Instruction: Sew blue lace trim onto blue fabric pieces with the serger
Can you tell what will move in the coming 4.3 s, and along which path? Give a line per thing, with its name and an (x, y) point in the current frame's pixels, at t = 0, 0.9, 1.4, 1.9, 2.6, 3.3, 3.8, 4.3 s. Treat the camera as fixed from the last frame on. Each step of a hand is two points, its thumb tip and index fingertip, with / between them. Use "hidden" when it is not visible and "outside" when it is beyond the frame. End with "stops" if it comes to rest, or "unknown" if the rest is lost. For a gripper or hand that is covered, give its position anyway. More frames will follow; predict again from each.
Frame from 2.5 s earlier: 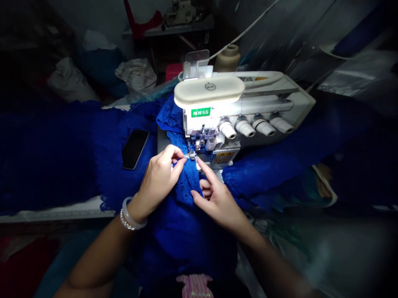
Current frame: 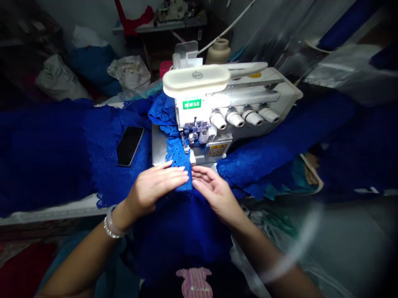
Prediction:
blue lace strip: (181, 189) (186, 173) (185, 171) (186, 169) (185, 163) (182, 171) (185, 176) (187, 177)
blue fabric piece: (187, 219) (191, 223) (191, 222) (164, 169) (160, 160) (176, 223) (161, 174) (161, 174)
left hand: (170, 191)/(190, 182) (185, 206)/(197, 197) (185, 208)/(194, 204) (188, 206)/(196, 202) (177, 192)/(192, 189) (178, 185)/(188, 179) (187, 219)/(196, 215) (194, 226)/(194, 213)
right hand: (195, 181)/(193, 172) (191, 184)/(184, 171) (192, 186)/(184, 177) (189, 182)/(180, 177) (187, 177)/(186, 176) (184, 203)/(188, 203) (195, 217)/(195, 190) (199, 220)/(184, 213)

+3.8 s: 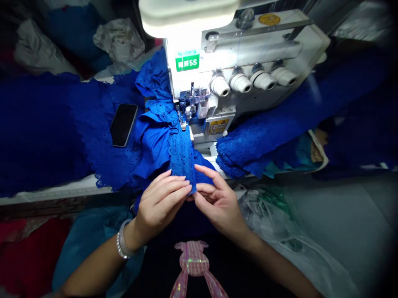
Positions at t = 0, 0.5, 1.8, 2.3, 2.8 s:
blue lace strip: (181, 153) (183, 154) (172, 118) (173, 114) hidden
blue fabric piece: (157, 153) (154, 152) (155, 122) (160, 112) (153, 97)
blue fabric piece: hidden hidden (160, 184) (160, 184) (180, 193)
left hand: (183, 196)/(192, 191) (190, 201)/(190, 189) (165, 82)/(159, 74) (152, 51)/(146, 40) (189, 174)/(179, 162)
right hand: (191, 193)/(192, 167) (195, 195)/(180, 189) (183, 168)/(180, 162) (187, 169)/(181, 163) (200, 168)/(192, 165)

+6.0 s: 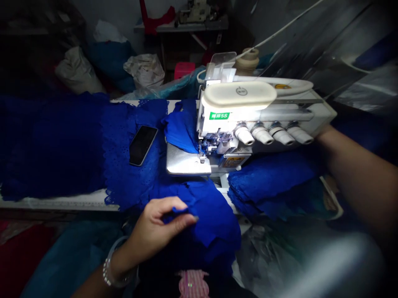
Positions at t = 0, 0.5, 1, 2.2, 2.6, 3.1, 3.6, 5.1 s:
blue fabric piece: (199, 222) (193, 224) (191, 220) (191, 240) stops
blue lace strip: hidden hidden hidden hidden (272, 182) (285, 196) (287, 203) (196, 212)
left hand: (195, 217)/(188, 215) (206, 189)/(213, 186) (202, 169)/(207, 166) (179, 162)/(177, 153) (221, 204)/(220, 201) (301, 198)/(279, 197) (264, 234)/(262, 240) (196, 190)/(203, 190)

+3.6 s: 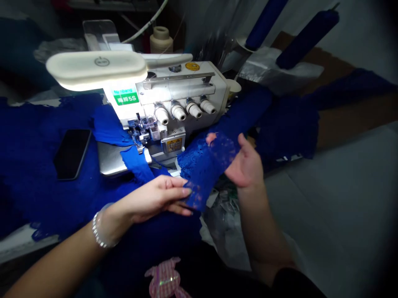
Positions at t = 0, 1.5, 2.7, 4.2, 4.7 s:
blue fabric piece: (152, 232) (152, 232) (145, 228) (145, 242) (141, 227)
blue lace strip: (210, 168) (133, 207) (142, 189) (147, 223) (153, 195)
left hand: (194, 201)/(196, 207) (123, 186)/(137, 183) (130, 156)/(128, 159) (115, 223)/(138, 196) (102, 216)/(98, 213)
right hand: (237, 133)/(217, 136) (137, 218)/(139, 201) (144, 194)/(157, 197) outside (164, 242)/(161, 245)

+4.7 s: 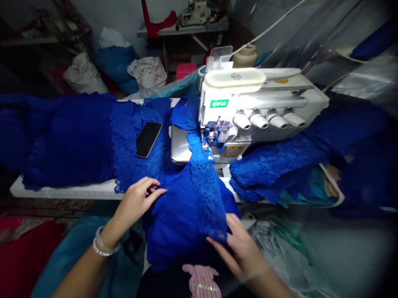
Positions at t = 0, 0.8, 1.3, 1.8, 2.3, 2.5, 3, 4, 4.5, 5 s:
blue fabric piece: (180, 215) (199, 214) (199, 219) (200, 212) (198, 212) (197, 208) (196, 204) (180, 176) (178, 182) (179, 183)
blue lace strip: (206, 189) (197, 170) (198, 172) (199, 162) (200, 165) (199, 163) (200, 161) (202, 185) (202, 187) (204, 188)
left hand: (164, 190)/(161, 187) (193, 180)/(205, 170) (201, 203)/(211, 199) (200, 197)/(214, 194) (204, 198)/(215, 196) (199, 184)/(210, 180) (199, 180)/(210, 177) (202, 230)/(213, 226) (206, 251)/(219, 251) (212, 258)/(222, 253)
right hand: (214, 235)/(208, 237) (208, 174)/(205, 168) (208, 180)/(200, 167) (208, 174)/(200, 163) (210, 172)/(202, 164) (207, 170)/(205, 171) (209, 170)/(201, 169) (214, 237)/(210, 230) (222, 254)/(220, 218) (228, 254)/(215, 226)

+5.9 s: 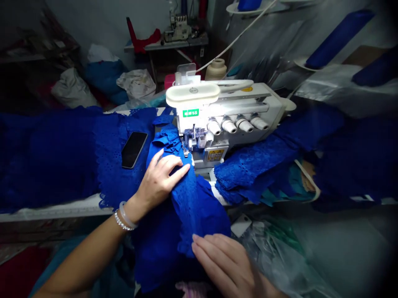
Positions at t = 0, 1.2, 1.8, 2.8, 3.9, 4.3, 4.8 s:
blue fabric piece: (171, 211) (164, 115) (168, 124) stops
blue lace strip: (187, 199) (178, 132) (177, 136) (177, 136) hidden hidden hidden
blue fabric piece: hidden (172, 219) (172, 219) (184, 220) (178, 208) stops
left hand: (179, 173)/(188, 168) (146, 106)/(148, 92) (134, 128)/(142, 124) (178, 194)/(176, 196) (184, 165)/(186, 162) (179, 156)/(183, 157) (176, 149)/(176, 153)
right hand: (214, 268)/(192, 250) (190, 184)/(187, 171) (192, 190)/(187, 182) (192, 188)/(193, 191) (183, 192)/(186, 182) (184, 186)/(187, 161) (188, 188)/(188, 167)

